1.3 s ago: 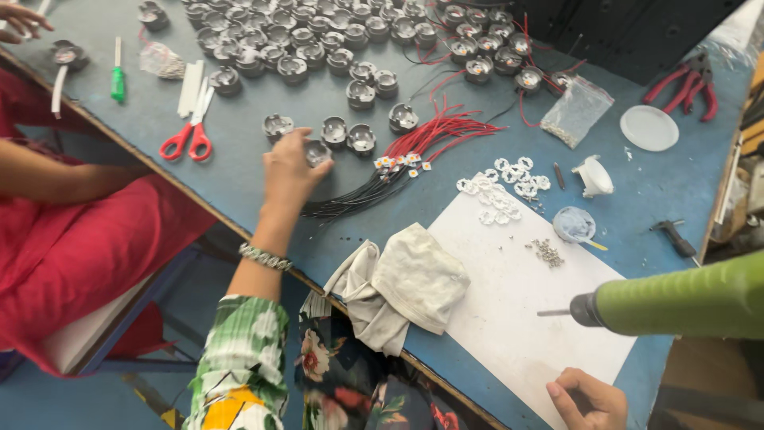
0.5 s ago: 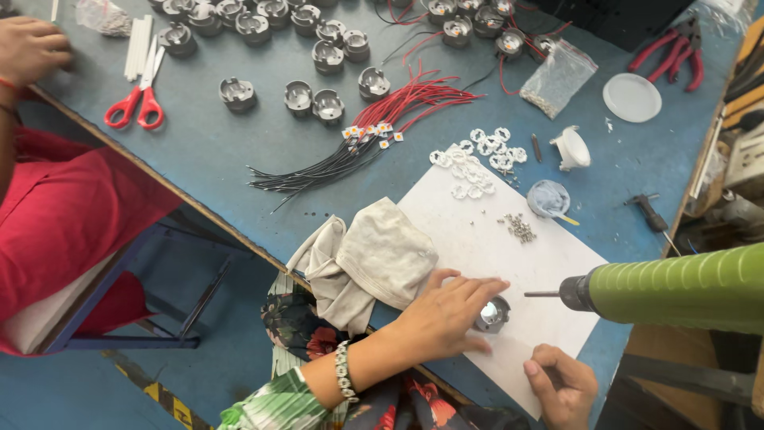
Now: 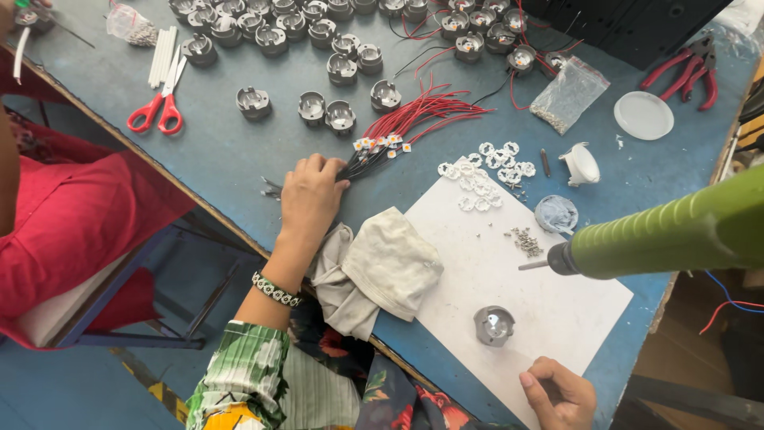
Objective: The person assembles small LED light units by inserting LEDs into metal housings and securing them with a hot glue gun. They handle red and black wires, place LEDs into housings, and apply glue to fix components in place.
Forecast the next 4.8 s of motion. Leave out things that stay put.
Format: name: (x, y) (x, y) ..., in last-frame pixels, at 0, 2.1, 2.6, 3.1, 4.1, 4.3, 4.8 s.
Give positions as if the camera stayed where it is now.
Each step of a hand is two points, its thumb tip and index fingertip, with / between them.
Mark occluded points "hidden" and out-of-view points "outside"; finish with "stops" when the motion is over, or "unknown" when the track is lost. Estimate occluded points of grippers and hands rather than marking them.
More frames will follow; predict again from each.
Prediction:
LED chip with red and black wires: hidden (369, 191) (431, 306) (475, 345) (483, 360) (482, 350) (475, 349)
left hand: (348, 186)/(340, 163) (318, 222)/(313, 213) (364, 309)/(366, 301) (420, 332)/(425, 338) (456, 358)/(449, 351) (435, 335)/(430, 329) (393, 296)/(383, 282)
right hand: (524, 378)/(528, 386) (506, 359)/(511, 364) (564, 375)/(556, 378) (507, 376)/(515, 345) (494, 367)/(495, 356) (494, 359)/(494, 351) (489, 361)/(490, 352)

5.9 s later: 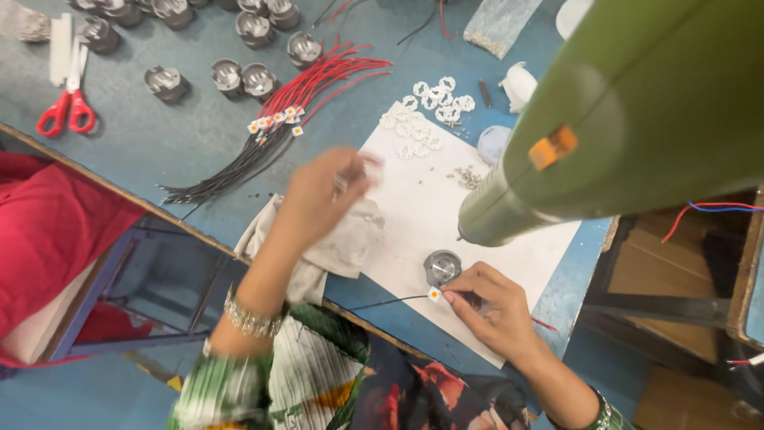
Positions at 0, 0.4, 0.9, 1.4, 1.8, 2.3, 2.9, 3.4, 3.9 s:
LED chip with red and black wires: (434, 294) (432, 293) (421, 284) (441, 274) (430, 281) (419, 288) (420, 288) (419, 297) (428, 325)
white plastic LED holder ring: hidden (408, 288) (396, 288) (399, 308) (401, 296) (417, 289) (419, 288) (419, 297) (428, 325)
left hand: (369, 189)/(372, 168) (402, 298)/(409, 273) (386, 296)/(392, 274) (392, 317)/(390, 298) (390, 301)/(385, 291) (403, 295)/(398, 286) (406, 291)/(402, 282) (405, 307)/(395, 299) (415, 321)/(411, 322)
right hand: (447, 297)/(445, 290) (447, 297)/(444, 289) (436, 286)/(434, 279) (450, 278)/(456, 273) (441, 284)/(446, 279) (437, 289)/(438, 281) (430, 296)/(435, 286) (433, 298)/(438, 286) (528, 220)/(537, 215)

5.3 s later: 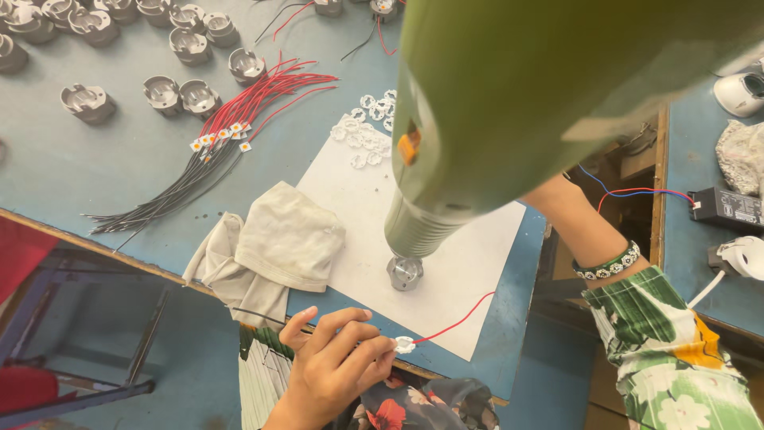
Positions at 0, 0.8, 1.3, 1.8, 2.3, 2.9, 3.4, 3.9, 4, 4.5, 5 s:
right hand: (476, 151)/(477, 113) (473, 155)/(479, 123) (491, 141)/(486, 138) (505, 126)/(504, 130) (495, 135)/(501, 119) (489, 132)/(502, 108) (492, 127)/(492, 132) (498, 137)/(500, 140) (498, 140)/(501, 142) (518, 139)/(511, 124) (569, 199)/(567, 190)

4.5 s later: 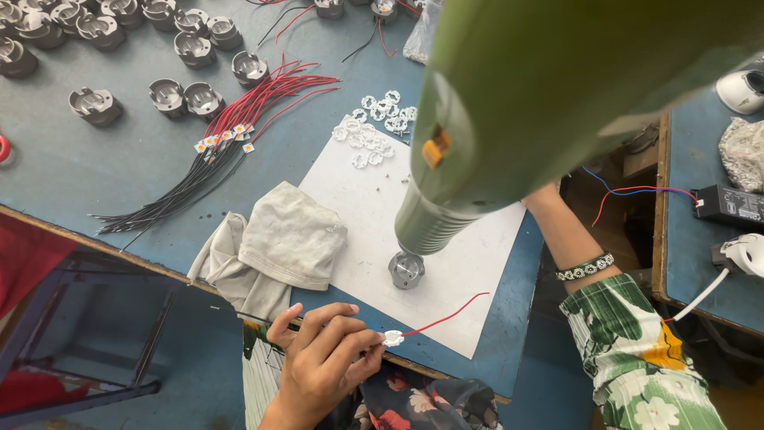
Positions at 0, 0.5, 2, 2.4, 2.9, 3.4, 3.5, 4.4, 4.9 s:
small yellow paste applicator stick: hidden (564, 179) (428, 324) (430, 326) (436, 324) (431, 321) (435, 322) (425, 322) hidden
right hand: (507, 135)/(500, 121) (553, 190)/(551, 182) (449, 316)/(447, 316) (448, 316)/(447, 319) (456, 309)/(457, 314) (452, 305)/(454, 308) (452, 308)/(456, 310) (445, 306)/(447, 306) (516, 223)/(517, 227)

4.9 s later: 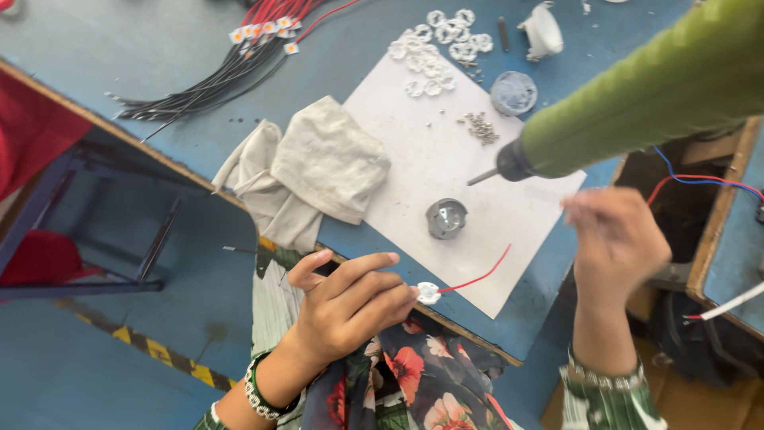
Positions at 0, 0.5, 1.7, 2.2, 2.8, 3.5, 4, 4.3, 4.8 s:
LED chip with red and black wires: (427, 293) (428, 296) (448, 246) (449, 239) (453, 216) (456, 216) hidden hidden hidden
white plastic LED holder ring: (427, 293) (428, 296) (448, 246) (449, 238) (453, 217) hidden hidden hidden hidden
left hand: (412, 291)/(403, 293) (413, 291)/(403, 297) (437, 253)/(430, 244) (440, 239)/(438, 231) (444, 208)/(446, 210) (451, 196)/(443, 199) (457, 202)/(452, 206) (450, 213)/(448, 211) (441, 217)/(443, 217)
right hand: (570, 200)/(570, 204) (544, 104)/(557, 91) (463, 253)/(465, 251) (463, 243)/(464, 244) (464, 224)/(476, 226) (461, 223)/(473, 223) (458, 227)/(473, 219) (458, 228)/(472, 224) (462, 231)/(475, 231)

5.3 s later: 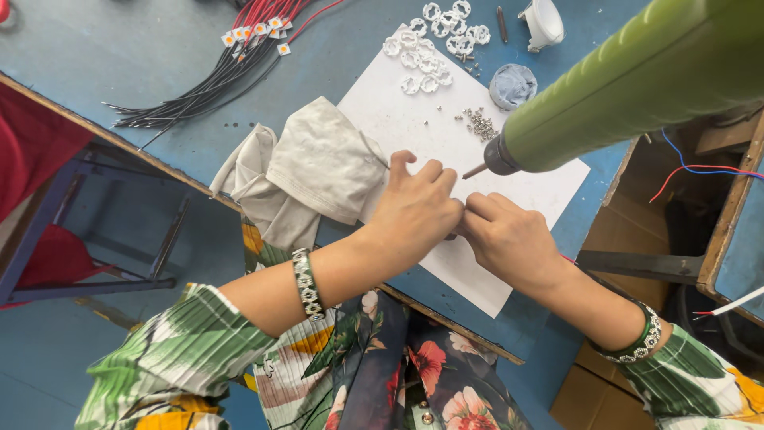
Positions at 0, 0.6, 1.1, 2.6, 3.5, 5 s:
round grey metal housing: (452, 227) (450, 221) (457, 225) (445, 220) (446, 216) (444, 211)
left hand: (447, 225)/(441, 218) (426, 227)/(433, 229) (432, 232)/(438, 232) (424, 247)/(426, 245) (425, 251)/(434, 241) (422, 247)/(435, 234)
right hand: (459, 226)/(465, 225) (457, 234)/(467, 231) (439, 256)/(464, 194) (450, 255)/(465, 203) (443, 257)/(450, 200) (441, 251)/(459, 210)

